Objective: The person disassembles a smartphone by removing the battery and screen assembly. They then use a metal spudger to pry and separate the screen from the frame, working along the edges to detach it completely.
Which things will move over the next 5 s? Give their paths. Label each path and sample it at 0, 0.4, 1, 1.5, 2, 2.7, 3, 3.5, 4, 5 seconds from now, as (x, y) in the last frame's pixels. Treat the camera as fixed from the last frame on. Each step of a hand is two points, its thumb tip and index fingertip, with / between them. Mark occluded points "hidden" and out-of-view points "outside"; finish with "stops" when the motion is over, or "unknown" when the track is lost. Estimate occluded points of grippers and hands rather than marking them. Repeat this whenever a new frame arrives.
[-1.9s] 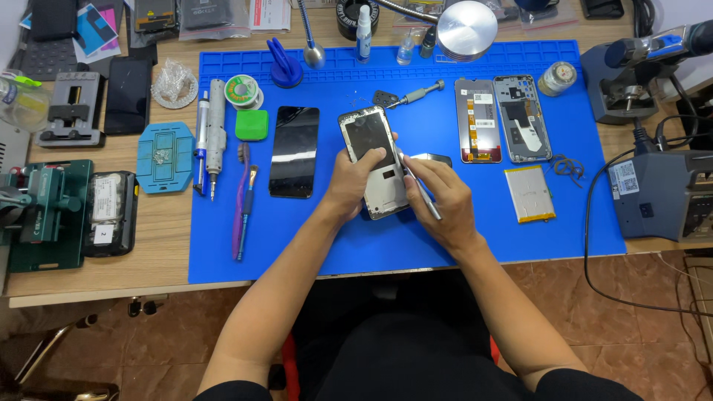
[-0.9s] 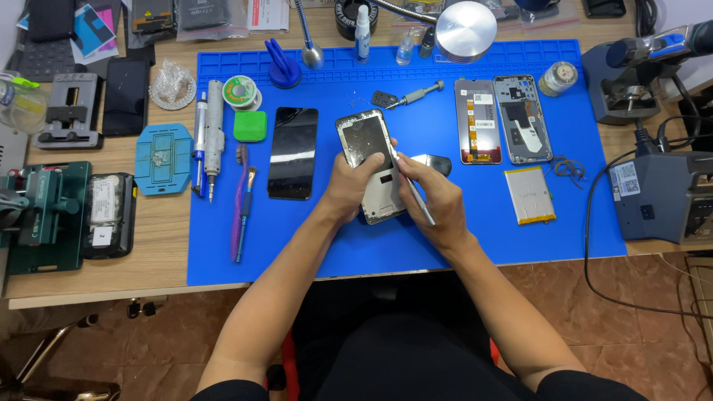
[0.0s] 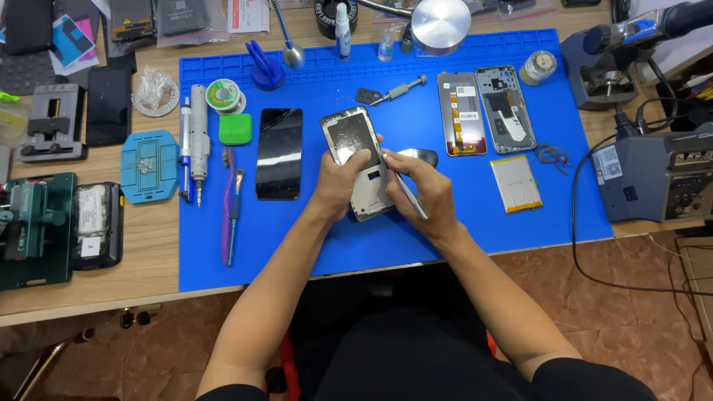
silver phone frame with black panel: (358, 164) (359, 162) (358, 165) (369, 180) (367, 179) (368, 185) (368, 181) stops
pen-shaped metal spudger: (407, 192) (406, 189) (408, 201) (435, 181) (432, 150) (428, 164) (426, 177) (430, 214) (430, 242) (414, 250)
left hand: (372, 155)/(376, 146) (371, 156)/(373, 143) (371, 161)/(377, 150) (391, 173)/(392, 164) (358, 156)/(392, 160) (339, 151)/(392, 161) (340, 151)/(391, 161) (336, 149)/(386, 158) (333, 150)/(383, 160) (336, 162)/(385, 157)
right hand: (389, 175)/(385, 166) (389, 176)/(387, 164) (390, 189)/(388, 180) (415, 169)/(403, 156) (395, 148)/(392, 133) (398, 156)/(395, 147) (399, 168)/(396, 160) (398, 203)/(397, 196) (404, 236)/(403, 232) (395, 235)/(394, 234)

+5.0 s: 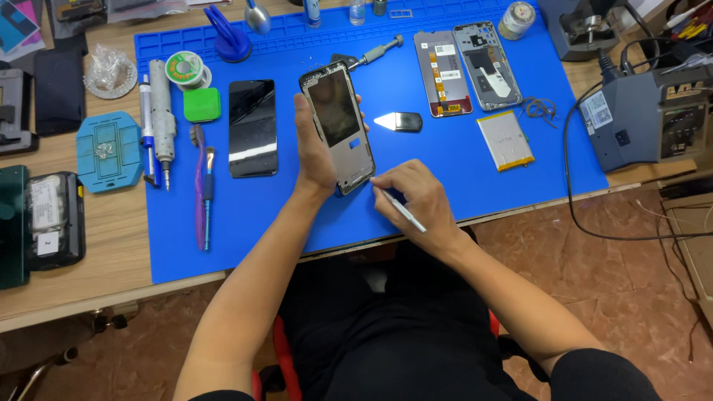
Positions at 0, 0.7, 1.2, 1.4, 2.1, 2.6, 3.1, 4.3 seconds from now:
pen-shaped metal spudger: (399, 206) (403, 199) (411, 190) (416, 183) (414, 176) (414, 143) (400, 99) (401, 131)
left hand: (303, 109)/(357, 104) (295, 109)/(355, 102) (291, 109)/(350, 101) (287, 104)/(344, 100) (291, 100)/(350, 101) (297, 103)/(353, 101) stops
right hand: (376, 193)/(375, 191) (376, 191)/(373, 189) (382, 183)/(379, 176) (385, 178)/(385, 170) (386, 171)/(381, 165) (378, 136)/(378, 118) (360, 92)/(355, 78) (367, 124)/(362, 113)

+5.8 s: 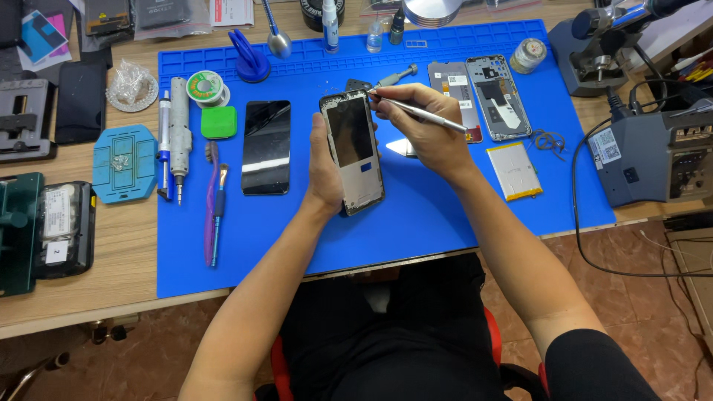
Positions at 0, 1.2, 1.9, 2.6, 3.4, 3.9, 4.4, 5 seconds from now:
pen-shaped metal spudger: (421, 113) (417, 152) (420, 119) (418, 146) (428, 212) (426, 118) (420, 119) (420, 142)
right hand: (378, 108)/(377, 95) (379, 143)/(378, 137) (377, 115)/(375, 103) (382, 137)/(380, 131) (396, 210)/(395, 205) (384, 114)/(380, 102) (377, 114)/(374, 103) (383, 132)/(380, 124)

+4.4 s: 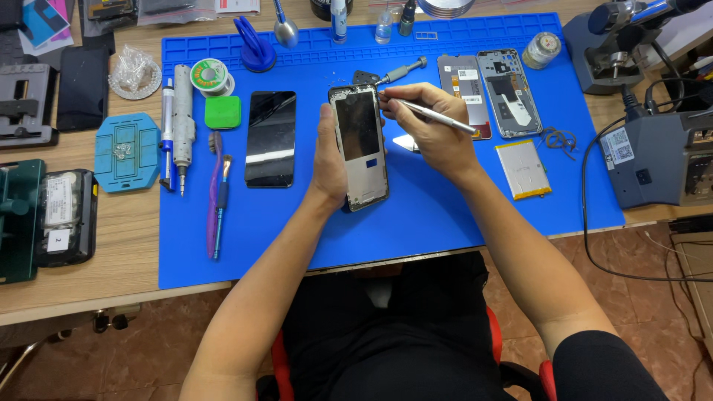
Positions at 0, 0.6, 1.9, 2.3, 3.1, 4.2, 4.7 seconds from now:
pen-shaped metal spudger: (430, 114) (429, 138) (430, 135) (427, 145) (430, 149) (431, 165) (432, 183)
right hand: (386, 108)/(383, 96) (391, 127)/(388, 118) (390, 127)/(386, 117) (388, 135)/(386, 127) (390, 141)/(387, 131) (392, 155)/(391, 150) (395, 173)/(393, 165)

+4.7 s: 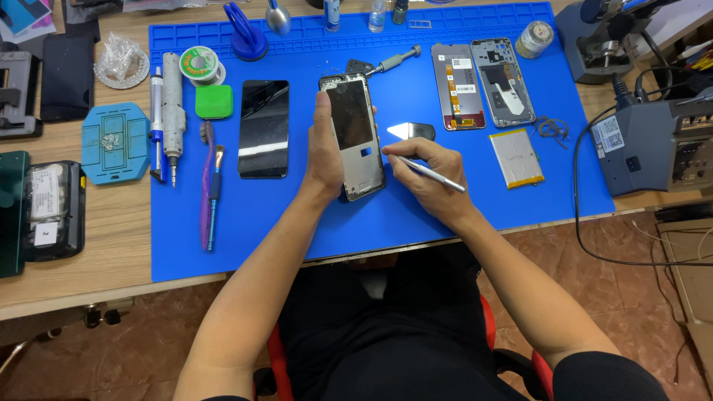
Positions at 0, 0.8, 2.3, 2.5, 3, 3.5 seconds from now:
silver phone frame with black panel: (351, 137) (351, 134) (346, 123) (344, 123) stops
pen-shaped metal spudger: (427, 172) (445, 178) (439, 160) (416, 164) (384, 139) (382, 142)
left hand: (322, 104)/(376, 118) (324, 100)/(375, 113) (355, 114)/(319, 64) (348, 111)/(309, 61) (342, 118)/(312, 75) (336, 119)/(307, 80)
right hand: (390, 162)/(387, 154) (403, 176)/(398, 169) (445, 164)/(429, 144) (419, 169)/(401, 151) (385, 146)/(374, 131) (384, 149)/(371, 133)

